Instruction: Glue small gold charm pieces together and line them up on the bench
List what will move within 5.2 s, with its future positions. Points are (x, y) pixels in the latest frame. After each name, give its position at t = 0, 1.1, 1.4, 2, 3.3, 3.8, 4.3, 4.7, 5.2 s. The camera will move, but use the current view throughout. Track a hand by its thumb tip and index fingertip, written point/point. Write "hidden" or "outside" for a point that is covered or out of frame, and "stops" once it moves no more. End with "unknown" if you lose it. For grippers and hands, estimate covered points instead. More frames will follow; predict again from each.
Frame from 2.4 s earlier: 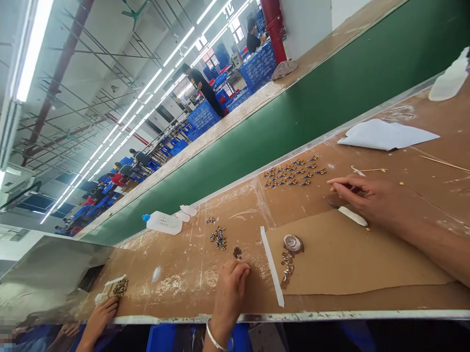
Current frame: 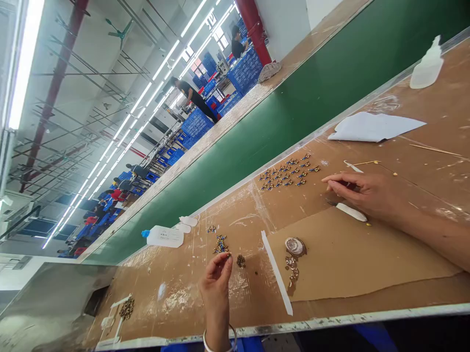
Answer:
blue and gold charm piece: (229, 254) (251, 276) (255, 274) (276, 243) (295, 231) (249, 263) (256, 267) stops
left hand: (232, 260)/(227, 256) (248, 289)/(255, 293) (254, 283)/(258, 281) (278, 251)/(269, 246) (296, 234)/(291, 236) (251, 267)/(243, 269) (258, 271)/(254, 274) (258, 270)/(253, 273) (256, 269)/(250, 272)

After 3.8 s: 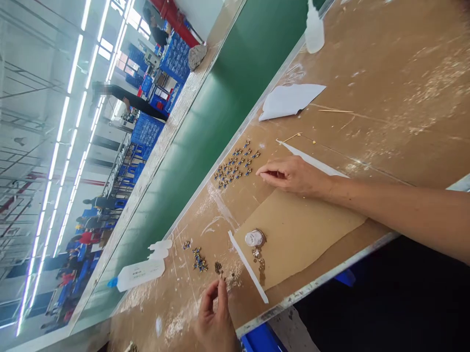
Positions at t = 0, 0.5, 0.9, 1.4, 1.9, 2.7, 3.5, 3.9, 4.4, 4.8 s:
blue and gold charm piece: (222, 276) (229, 276) (231, 275) (231, 274) (231, 272) (232, 271) (268, 328) (281, 329) (224, 228) (208, 198)
small dark round charm base: (233, 275) (233, 275) (233, 275) (233, 275) (233, 275) (235, 273) (273, 318) (285, 323) (227, 227) (210, 198)
left hand: (222, 281)/(219, 284) (231, 281)/(229, 284) (232, 279)/(230, 282) (231, 278)/(229, 281) (233, 276)/(231, 280) (233, 275)/(232, 279) unknown
right hand: (264, 174)/(261, 181) (265, 177)/(262, 183) (264, 177)/(262, 183) (265, 176)/(263, 182) (265, 176)/(263, 182) (265, 175)/(263, 181) (278, 316)/(273, 321) (288, 326)/(284, 328) (274, 278)/(260, 278) (258, 170)/(255, 175)

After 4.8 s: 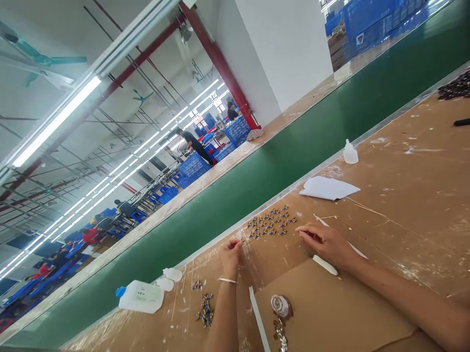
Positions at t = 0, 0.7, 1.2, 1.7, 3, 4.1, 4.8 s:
left hand: (242, 238)/(241, 243) (227, 258)/(228, 259) (231, 349)/(234, 347) unknown

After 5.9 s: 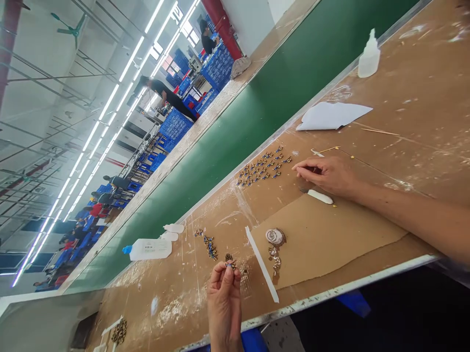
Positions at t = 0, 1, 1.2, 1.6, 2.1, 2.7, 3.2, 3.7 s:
blue and gold charm piece: (231, 264) (276, 227) (283, 223) (286, 219) (286, 217) (247, 267) (249, 264) (249, 263)
left hand: (231, 270)/(227, 266) (266, 238)/(261, 237) (272, 233)/(268, 233) (275, 228)/(271, 229) (271, 230)/(267, 232) (242, 271)/(239, 274) stops

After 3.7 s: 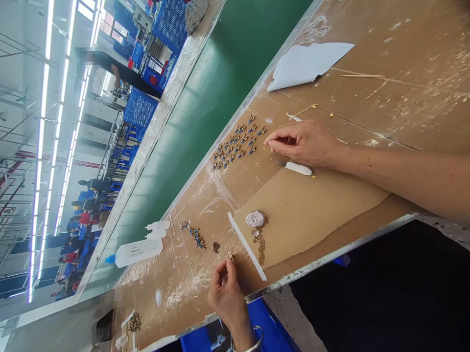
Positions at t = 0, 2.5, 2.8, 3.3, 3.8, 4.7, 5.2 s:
blue and gold charm piece: (230, 256) (232, 261) (199, 178) (202, 168) (206, 170) stops
small dark round charm base: (233, 256) (238, 253) (203, 177) (205, 167) (205, 171) stops
left hand: (230, 261)/(228, 262) (218, 248)/(218, 244) (197, 175)/(199, 177) (198, 165)/(199, 166) (203, 259)/(208, 255) (216, 265)/(220, 262) (221, 267)/(223, 265)
right hand: (273, 144)/(268, 150) (274, 206)/(264, 207) (261, 152)/(257, 155) (260, 155)/(258, 158) (267, 158)/(267, 155) unknown

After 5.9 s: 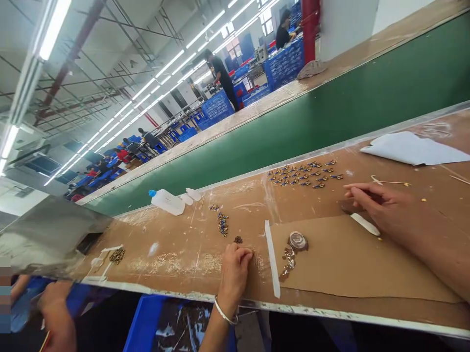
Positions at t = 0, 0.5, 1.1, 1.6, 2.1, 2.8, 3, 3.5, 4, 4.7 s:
blue and gold charm piece: hidden hidden hidden hidden hidden hidden hidden hidden (213, 209) (217, 220)
left hand: (249, 253)/(254, 257) (247, 261)/(253, 256) (247, 263)/(254, 254) (248, 266)/(256, 255) (247, 269)/(255, 256) (247, 265)/(256, 251) (246, 265)/(253, 251) (211, 231)/(213, 229) (216, 208)/(214, 206) (218, 219)/(216, 220)

